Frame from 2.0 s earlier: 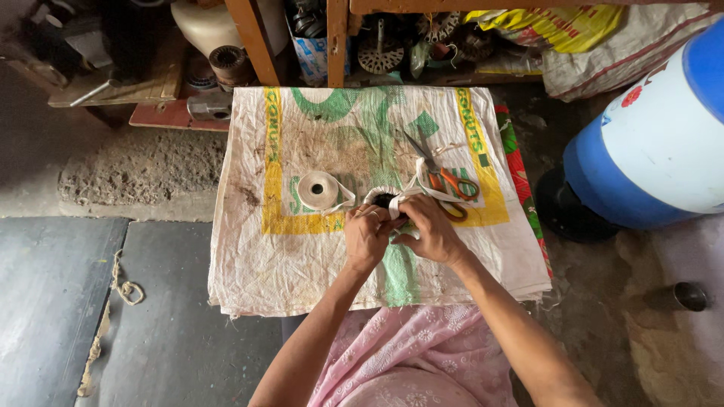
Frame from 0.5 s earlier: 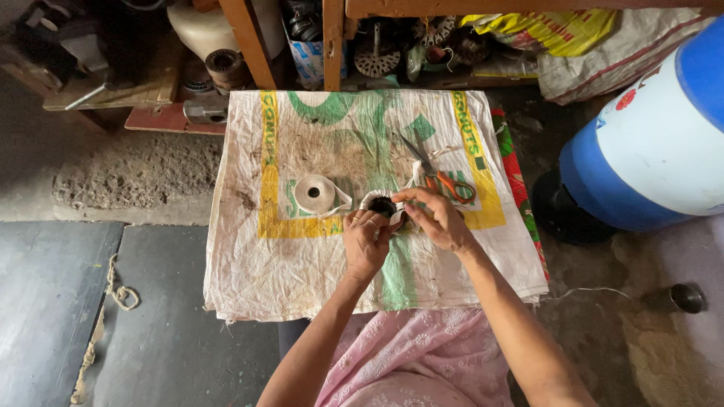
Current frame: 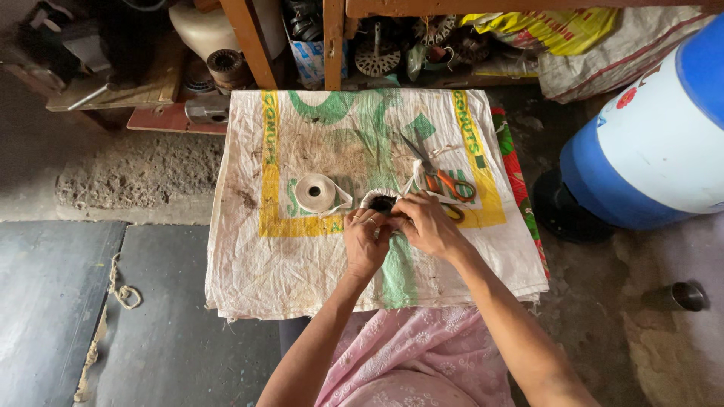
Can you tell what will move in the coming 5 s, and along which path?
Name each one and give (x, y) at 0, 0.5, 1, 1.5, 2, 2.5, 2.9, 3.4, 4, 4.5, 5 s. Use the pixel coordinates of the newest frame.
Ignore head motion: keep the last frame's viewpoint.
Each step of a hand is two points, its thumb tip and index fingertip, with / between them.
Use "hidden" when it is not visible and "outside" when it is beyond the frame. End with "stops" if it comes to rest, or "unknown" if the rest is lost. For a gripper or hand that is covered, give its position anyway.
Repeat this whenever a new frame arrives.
white cotton tape strip: (414, 177) (416, 180) (412, 237) (416, 225) (418, 225) (430, 226) (443, 241) (398, 224) (399, 225) (415, 203) (408, 176)
right hand: (396, 221)/(396, 214) (406, 234)/(405, 224) (420, 240)/(424, 242) (421, 232)/(424, 233) (429, 228)/(430, 226) (413, 199)/(427, 186) (442, 247)/(446, 224) (394, 238)/(406, 225) (401, 231)/(409, 226) (428, 186)/(423, 189) (424, 131)/(418, 125)

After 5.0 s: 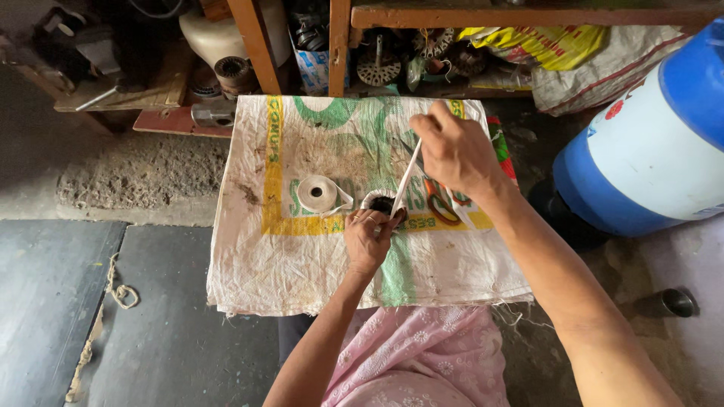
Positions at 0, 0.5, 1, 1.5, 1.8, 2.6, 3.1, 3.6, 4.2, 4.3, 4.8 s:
white cotton tape strip: (407, 175) (425, 153) (404, 259) (439, 301) (437, 309) (400, 278) (405, 285) stops
right hand: (424, 132)/(418, 127) (441, 92)/(458, 112) (420, 289)/(411, 274) (468, 208)/(477, 209) (463, 216)/(466, 218) (398, 266)/(395, 271) (401, 261)/(405, 267) (400, 258)/(406, 264) (401, 250)/(404, 252) (400, 245)/(405, 248) (393, 235)/(399, 231)

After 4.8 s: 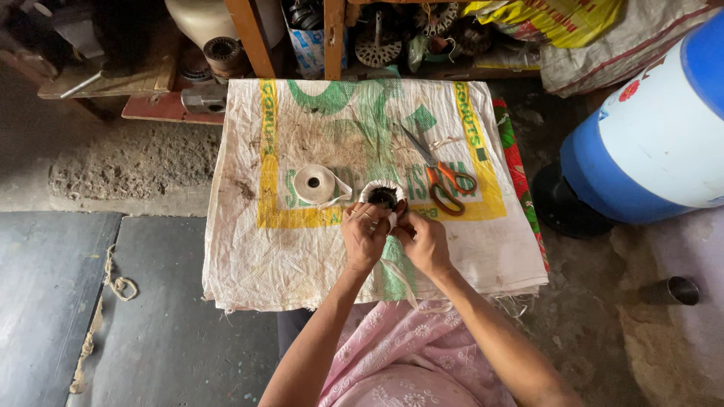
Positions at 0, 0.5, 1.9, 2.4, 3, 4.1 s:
white cotton tape strip: (404, 283) (412, 267) (412, 261) (413, 260) (413, 261) (440, 148)
right hand: (393, 229)/(400, 224) (408, 197)/(409, 192) (381, 195)/(387, 194) (379, 195)/(386, 192) (389, 204)/(386, 202) (514, 59)/(521, 68)

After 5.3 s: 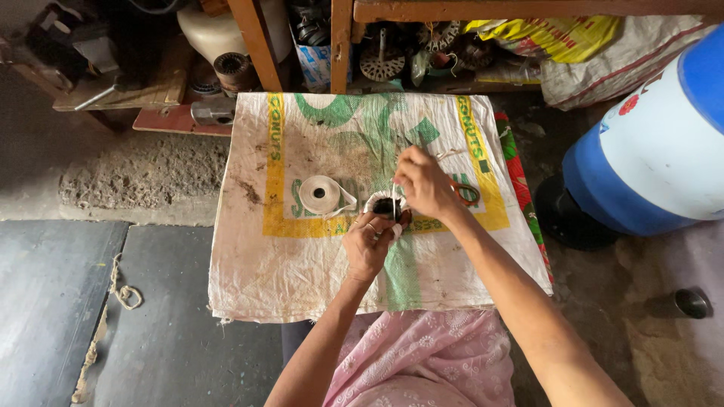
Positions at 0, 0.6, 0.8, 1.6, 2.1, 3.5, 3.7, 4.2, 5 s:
white cotton tape strip: (395, 198) (427, 188) (427, 189) (407, 228) (405, 231) (401, 240) (405, 238) (404, 236) (391, 205)
right hand: (393, 179)/(402, 181) (398, 254)/(405, 240) (394, 243)/(400, 239) (415, 238)/(417, 225) (409, 251)/(410, 244) (414, 257)/(411, 258) (424, 236)/(419, 235) (410, 213)/(398, 213) (387, 188)/(394, 186)

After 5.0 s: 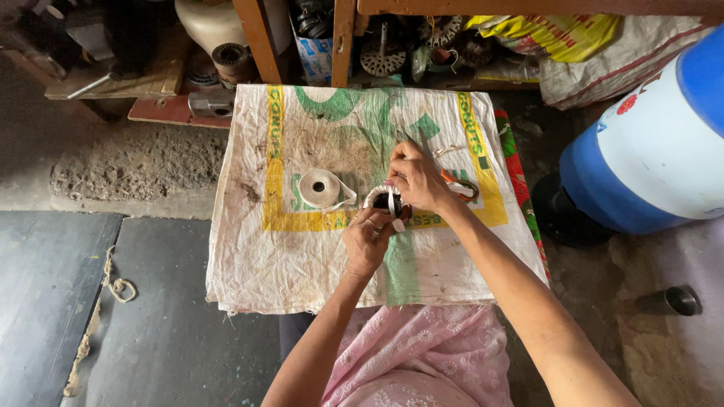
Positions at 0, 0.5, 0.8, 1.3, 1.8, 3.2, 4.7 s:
right hand: (388, 183)/(395, 181) (388, 178)/(396, 178) (394, 168)/(397, 161) (403, 234)/(407, 228) stops

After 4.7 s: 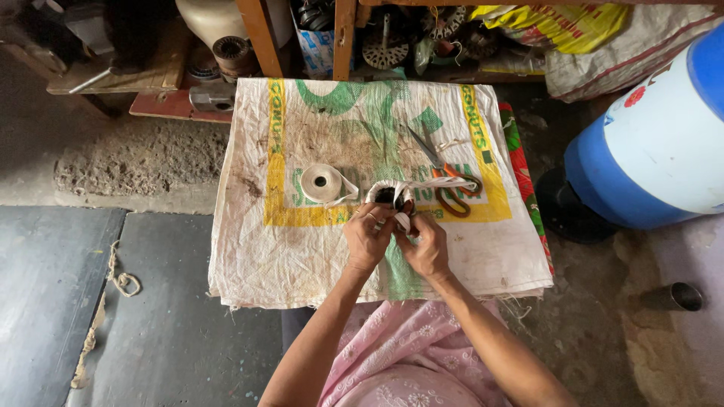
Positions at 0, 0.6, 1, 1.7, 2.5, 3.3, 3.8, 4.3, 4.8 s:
white cotton tape strip: (402, 201) (401, 199) (400, 199) (400, 201) (402, 201) (402, 201) (402, 222) (394, 202) (394, 196)
right hand: (398, 231)/(407, 226) (404, 224)/(407, 221) (397, 232)/(403, 230) (400, 238)/(402, 235) (403, 225)/(403, 231) (413, 241)/(415, 239) (404, 205)/(396, 205) (393, 189)/(398, 186) (389, 176)/(395, 175)

